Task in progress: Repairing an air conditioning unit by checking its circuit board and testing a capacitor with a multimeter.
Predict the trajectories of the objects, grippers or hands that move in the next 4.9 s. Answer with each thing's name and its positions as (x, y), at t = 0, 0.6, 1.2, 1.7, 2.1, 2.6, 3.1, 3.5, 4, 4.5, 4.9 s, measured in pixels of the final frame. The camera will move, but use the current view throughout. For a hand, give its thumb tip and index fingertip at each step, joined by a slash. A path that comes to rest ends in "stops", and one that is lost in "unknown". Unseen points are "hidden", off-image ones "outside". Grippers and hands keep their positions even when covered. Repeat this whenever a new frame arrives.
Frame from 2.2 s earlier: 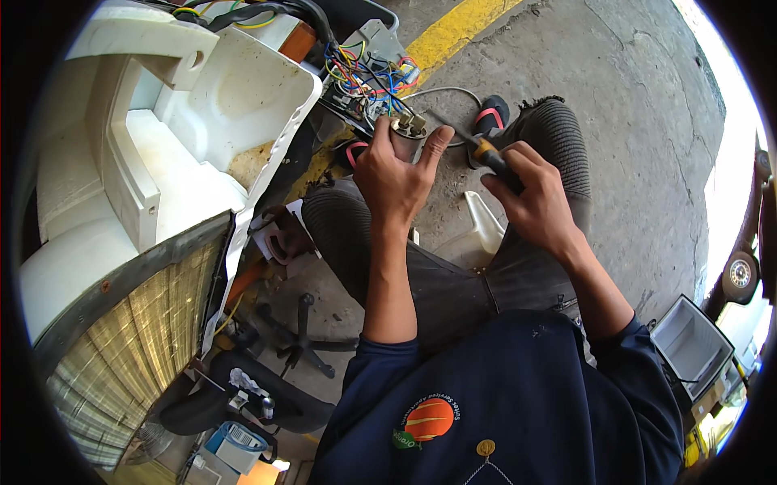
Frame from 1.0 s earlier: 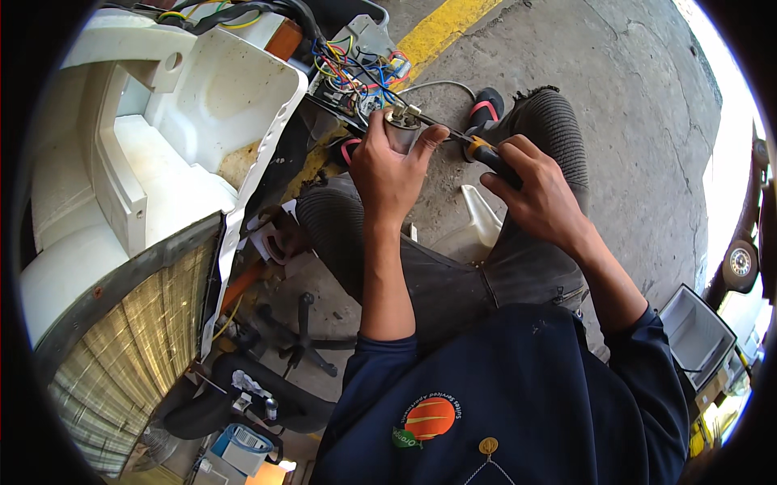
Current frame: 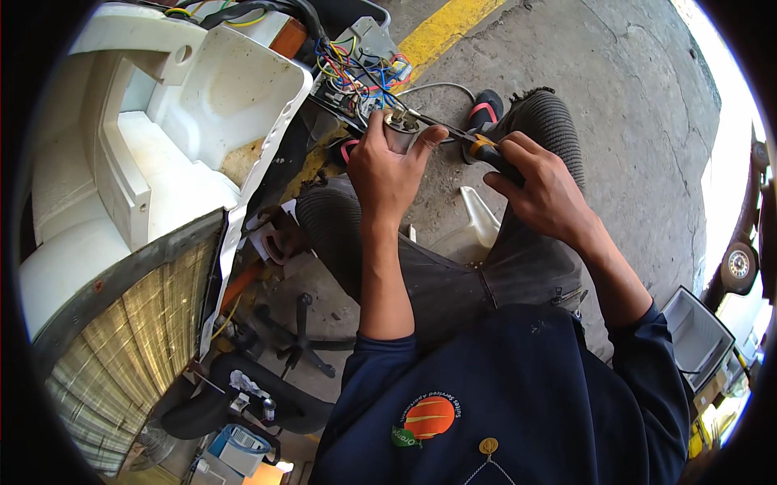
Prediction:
black and orange needle-nose pliers: (482, 147) (488, 149) (492, 144) (503, 110) (507, 128) (478, 133) (478, 128) (479, 128) (479, 132) (477, 134) (477, 125)
left hand: (450, 130)/(399, 128) (456, 128)/(399, 126) (442, 106)/(399, 114) (443, 135)/(391, 130) (455, 132)/(393, 134) (455, 134)/(394, 134) (456, 127)/(397, 132) (457, 125)/(396, 128) (458, 125)/(396, 132) (461, 123)/(412, 129) (451, 117)/(393, 128)
right hand: (491, 179)/(510, 167) (492, 173)/(509, 159) (494, 164)/(508, 161) (509, 132)/(526, 130) (515, 152)/(530, 149) (495, 157)/(513, 149) (495, 153)/(514, 142) (495, 151)/(516, 141) (493, 153)/(520, 150) (492, 152)/(512, 150) (488, 146)/(502, 138)

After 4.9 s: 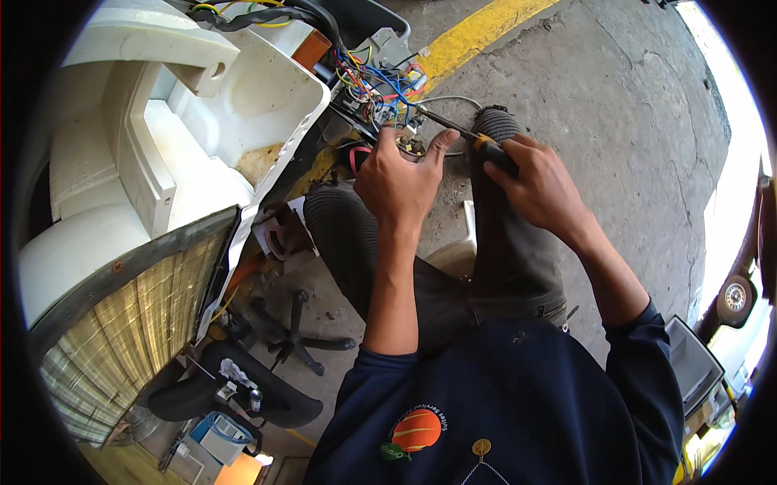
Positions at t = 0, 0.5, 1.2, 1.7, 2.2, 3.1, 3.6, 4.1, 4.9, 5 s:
silver cylindrical capacitor: (410, 152) (417, 154) (410, 156) (384, 251) (391, 258) (336, 334) (264, 371) (371, 318) (363, 307) (362, 309)
black and orange needle-nose pliers: (483, 144) (484, 153) (477, 152) (532, 187) (598, 209) (306, 321) (246, 357) (357, 294) (378, 292) (377, 294)
left hand: (459, 135)/(403, 140) (471, 148)/(407, 141) (453, 146)/(404, 149) (403, 251)/(380, 234) (414, 257)/(386, 244) (313, 339)/(318, 307) (249, 381)/(248, 348) (345, 311)/(372, 290) (329, 302)/(361, 284) (328, 306)/(360, 287)
right hand: (492, 166)/(506, 158) (498, 177)/(512, 169) (486, 175)/(504, 174) (531, 212)/(540, 195) (592, 226)/(592, 224) (527, 236)/(548, 195) (583, 259)/(575, 258) (586, 270)/(575, 263) (557, 252)/(545, 259) (566, 248)/(556, 257)

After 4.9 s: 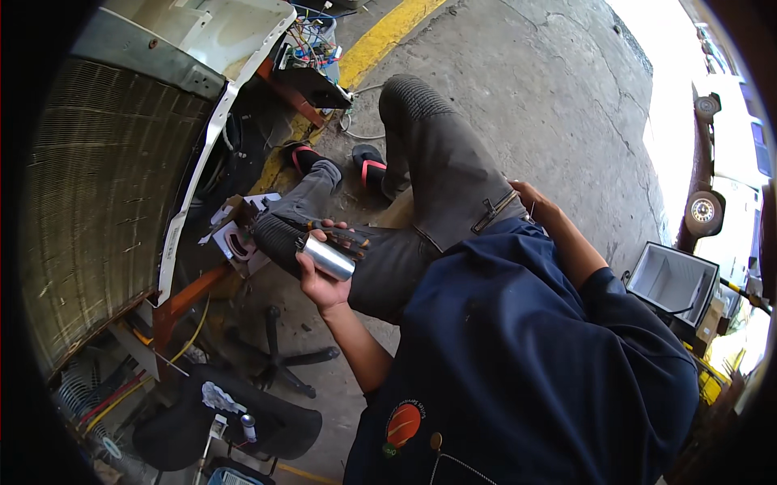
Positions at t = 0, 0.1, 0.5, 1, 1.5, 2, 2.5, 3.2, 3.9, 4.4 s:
silver cylindrical capacitor: (328, 257) (327, 259) (323, 262) (337, 290) (352, 284) (318, 310) (121, 312) (218, 332) (395, 210) (429, 205)
black and orange needle-nose pliers: (339, 236) (338, 238) (335, 238) (343, 264) (339, 252) (313, 289) (118, 295) hidden hidden hidden
orange and black clamp multimeter with test leads: hidden (509, 179) (546, 139) (457, 162) (448, 149) (463, 141) hidden hidden hidden (523, 92)
left hand: (293, 257)/(320, 235) (292, 261)/(320, 238) (289, 264)/(316, 241) (303, 303)/(323, 272) (327, 288)/(340, 254) (280, 322)/(294, 280) (96, 309)/(104, 295) (199, 332)/(193, 310) (401, 204)/(399, 190) (438, 191)/(433, 169)
right hand: (500, 180)/(493, 191) (508, 174)/(502, 187) (559, 112)/(537, 127) (461, 180)/(462, 153) (444, 167)/(427, 120) (425, 134)/(419, 87) (440, 141)/(440, 101) (447, 145)/(457, 108) (476, 161)/(477, 167) (575, 97)/(518, 83)

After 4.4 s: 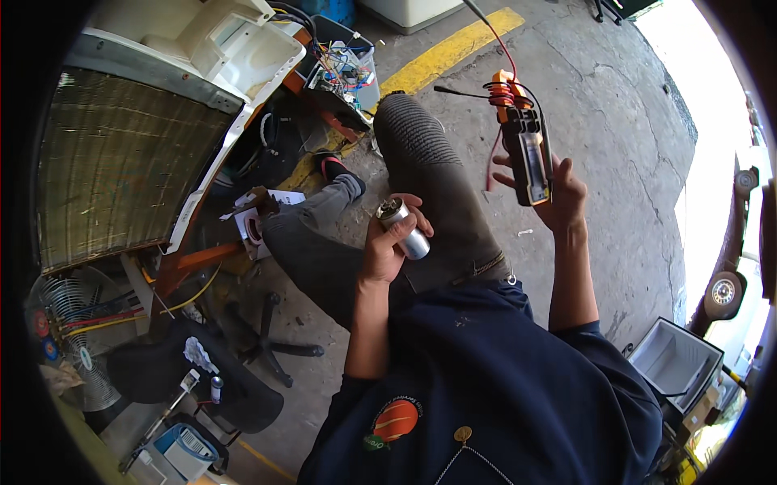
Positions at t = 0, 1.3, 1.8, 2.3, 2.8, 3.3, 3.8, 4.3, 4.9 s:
silver cylindrical capacitor: (404, 230) (372, 213) (349, 261) (388, 246) (395, 254) (385, 251) (374, 247) (371, 290) (352, 272)
orange and black clamp multimeter with test leads: (522, 139) (414, 203) (478, 147) (457, 150) (438, 153) (431, 161) (453, 160) (442, 175) (435, 184)
left hand: (413, 219)/(419, 199) (394, 194)/(384, 174) (327, 243)/(338, 236) (389, 249)/(389, 227) (379, 265)/(396, 240) (389, 255)/(394, 240) (376, 259)/(363, 253) (379, 298)/(356, 293) (369, 271)/(345, 265)
right hand: (573, 151)/(522, 130) (419, 209)/(405, 200) (475, 160)/(464, 153) unknown

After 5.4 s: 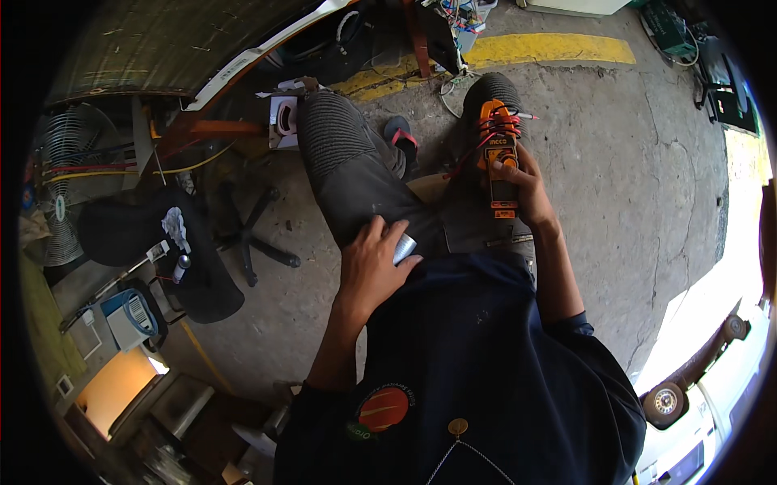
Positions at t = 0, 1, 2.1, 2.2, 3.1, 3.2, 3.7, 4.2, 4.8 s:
orange and black clamp multimeter with test leads: (500, 160) (447, 137) (430, 149) (430, 151) (437, 158) (435, 157) (432, 163) (443, 168) (444, 181)
left hand: (414, 257)/(405, 228) (461, 185)/(445, 143) (442, 169)/(394, 131) (439, 169)/(392, 134) (463, 189)/(435, 148) (458, 182)/(423, 145) (448, 180)/(407, 146) (450, 183)/(414, 152) (437, 198)/(419, 172)
right hand: (497, 161)/(489, 144) (500, 113)/(490, 92) (457, 154)/(456, 120) (456, 154)/(456, 122) (471, 165)/(467, 133) (477, 154)/(469, 129) (506, 139)/(498, 131) (518, 132)/(513, 123) (500, 123)/(493, 117)

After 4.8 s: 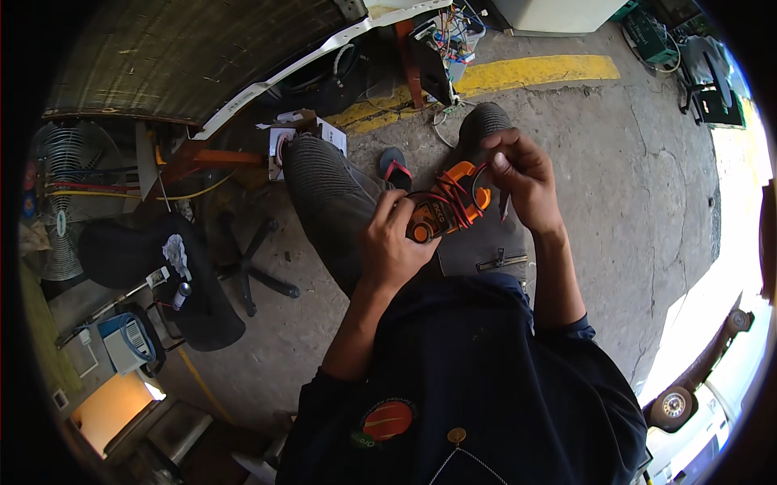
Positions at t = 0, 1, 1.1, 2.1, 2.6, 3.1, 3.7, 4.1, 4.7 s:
orange and black clamp multimeter with test leads: (442, 211) (406, 227) (406, 225) (378, 235) (355, 217) (355, 220) (374, 223) (364, 230) (335, 230)
left hand: (435, 228)/(419, 203) (395, 233)/(385, 210) (395, 234)/(385, 210) (411, 263)/(404, 222) (362, 241)/(402, 194) (339, 224)/(401, 184) (350, 222)/(405, 207) (344, 218)/(408, 209) (316, 244)/(384, 222)
right hand: (493, 154)/(486, 149) (534, 182)/(539, 160) (477, 198)/(472, 166) (503, 165)/(500, 165) (453, 220)/(424, 194) (414, 244)/(416, 202) (419, 255)/(397, 233) (414, 279)/(405, 276) (408, 230)/(394, 224)

